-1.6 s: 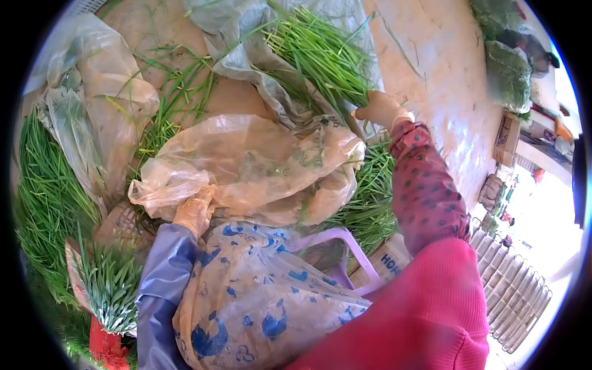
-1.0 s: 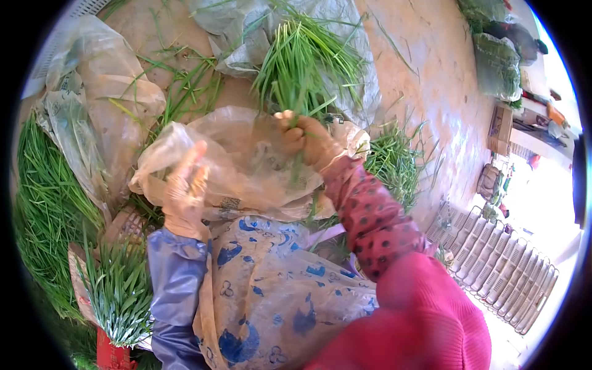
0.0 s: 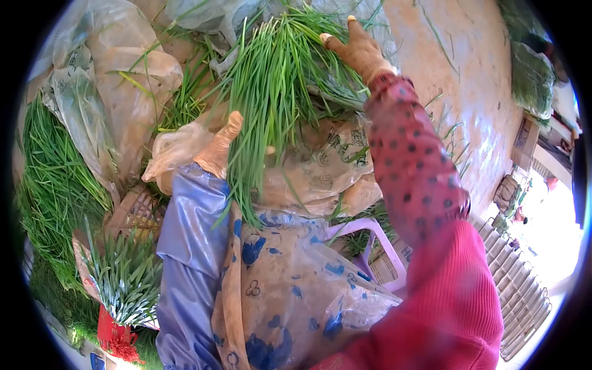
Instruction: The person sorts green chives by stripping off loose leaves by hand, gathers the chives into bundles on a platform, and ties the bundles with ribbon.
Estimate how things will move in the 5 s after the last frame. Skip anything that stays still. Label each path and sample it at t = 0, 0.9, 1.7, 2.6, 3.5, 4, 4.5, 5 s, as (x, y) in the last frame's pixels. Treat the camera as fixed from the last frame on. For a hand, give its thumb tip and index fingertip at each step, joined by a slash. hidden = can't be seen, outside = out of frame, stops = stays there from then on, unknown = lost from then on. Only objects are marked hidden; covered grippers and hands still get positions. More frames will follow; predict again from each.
large bunch of green chives: (264, 97) (248, 111) (144, 358) outside (246, 363) (235, 342) (260, 327) (260, 367)
handful of loose chive leaves: (333, 60) (318, 94) (478, 140) outside outside outside (340, 368) (336, 365)
left hand: (243, 114)/(261, 123) (250, 174)/(252, 180) outside outside outside/(306, 368) (301, 351)/(299, 347) (303, 351)/(299, 351) outside
right hand: (324, 38)/(352, 16) (300, 107)/(303, 98) (482, 215)/(460, 184) outside outside outside outside outside

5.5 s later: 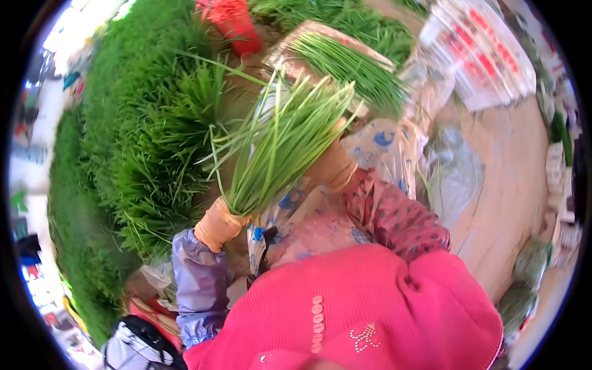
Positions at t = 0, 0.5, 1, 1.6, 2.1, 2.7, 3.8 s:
large bunch of green chives: (282, 143) (315, 179) (311, 191) (299, 161) (292, 175) (281, 176) (312, 156)
left hand: (254, 217)/(259, 192) (263, 223)/(272, 209) (241, 203)/(254, 189) (222, 190)/(241, 160) (226, 194)/(244, 168) (226, 184)/(230, 165) (258, 188)/(267, 186)
right hand: (340, 116)/(288, 118) (376, 116)/(371, 118) (303, 175)/(301, 163) (434, 116)/(422, 113) (436, 186)/(444, 173) (339, 194)/(326, 160) (482, 208)/(473, 207)

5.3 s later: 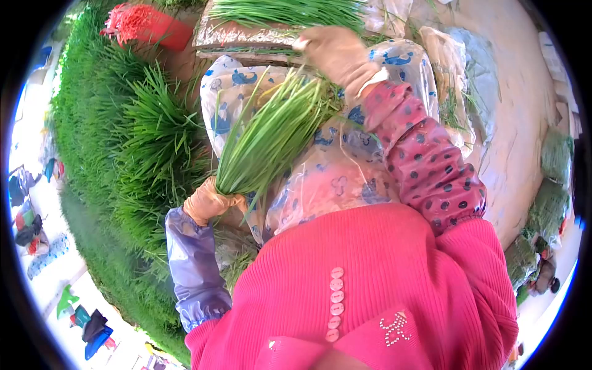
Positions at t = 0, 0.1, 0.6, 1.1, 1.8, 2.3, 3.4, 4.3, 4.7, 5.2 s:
large bunch of green chives: (273, 132) (272, 138) (264, 133) (259, 134) (256, 138) (260, 133) (254, 135) (289, 148) (306, 115) (283, 126)
left hand: (241, 199)/(246, 190) (241, 200)/(246, 193) (243, 203)/(247, 187) (241, 203)/(247, 181) (245, 202)/(250, 183) (238, 199)/(247, 185) (248, 205)/(251, 191) (235, 249)/(229, 204) (312, 186)/(277, 106) (276, 174)/(304, 142)
right hand: (303, 41)/(302, 41) (313, 35)/(311, 34) (311, 22)/(294, 28) (306, 101)/(305, 96) (282, 86)/(290, 82) (284, 85)/(280, 77) (281, 84)/(262, 95) (321, 40)/(270, 64) (331, 24)/(272, 46) (369, 39)/(342, 33)

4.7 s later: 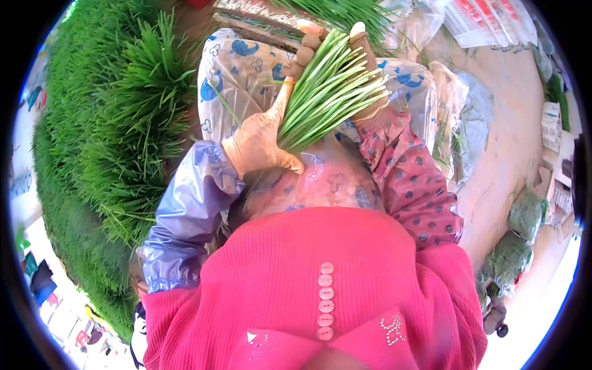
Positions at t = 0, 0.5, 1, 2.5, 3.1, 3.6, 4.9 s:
large bunch of green chives: (319, 97) (294, 101) (288, 95) (260, 94) (262, 92) (278, 92) (252, 81)
left hand: (302, 171)/(289, 82) (277, 145)/(305, 125) (281, 150)/(300, 117) (250, 134)/(275, 124) (257, 129)/(278, 108) (269, 138)/(290, 116) (246, 114)/(285, 94)
right hand: (375, 24)/(310, 23) (401, 50)/(375, 37) (354, 20)/(341, 23) (323, 100)/(319, 110) (479, 153)/(467, 146) (349, 86)/(346, 75) (458, 107)/(451, 97)

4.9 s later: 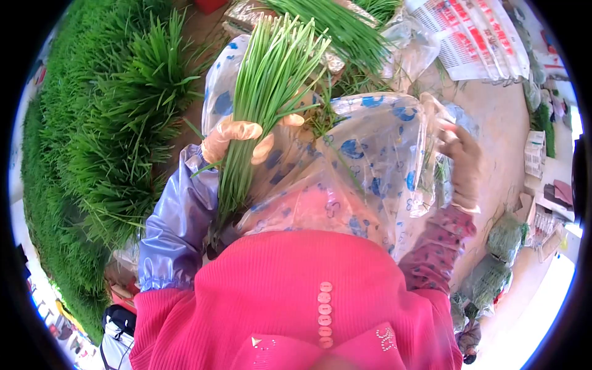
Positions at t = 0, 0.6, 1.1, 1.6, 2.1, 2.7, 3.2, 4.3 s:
large bunch of green chives: (264, 97) (283, 93) (277, 101) (272, 89) (320, 121) (352, 118) (456, 50) (326, 23)
left hand: (256, 128)/(291, 114) (273, 132)/(306, 109) (274, 126)/(293, 125) (260, 134)/(295, 90) (297, 129)/(329, 146) (245, 103)/(260, 87) (329, 193)/(361, 132) (336, 98)/(346, 78)
right hand: (447, 138)/(441, 129) (339, 118)/(350, 93) (311, 121)/(305, 108) (474, 134)/(480, 126) (387, 111)/(332, 54) (447, 56)/(428, 50) (505, 49)/(499, 39) (376, 46)/(377, 37)

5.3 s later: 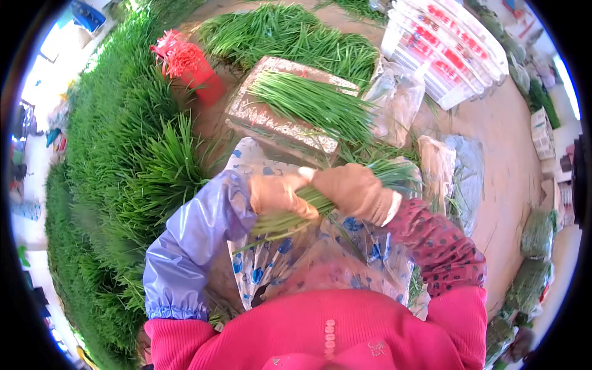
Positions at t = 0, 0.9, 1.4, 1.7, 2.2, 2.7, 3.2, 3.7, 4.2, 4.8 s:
large bunch of green chives: (324, 196) (318, 84) (323, 83) (313, 87) (314, 104) (322, 113) stops
small bunch of green chives: hidden hidden hidden hidden hidden hidden (360, 81) (370, 91) (374, 97) (398, 123)
left hand: (314, 211)/(326, 193) (278, 83)/(278, 77) (273, 70)/(270, 66) (257, 78)/(261, 78) (246, 144)/(254, 122) (280, 120)/(298, 83) (288, 111)/(296, 85) (286, 113)/(298, 84) (286, 114)/(298, 85) (283, 121)/(298, 83)
right hand: (327, 186)/(313, 175) (312, 79)/(318, 66) (314, 82)/(308, 77) (312, 84)/(308, 78) (295, 99)/(297, 81) (349, 70)/(347, 70) (346, 92)/(360, 98) (366, 94)/(366, 100) (372, 107)/(372, 109) (403, 142)/(404, 142)

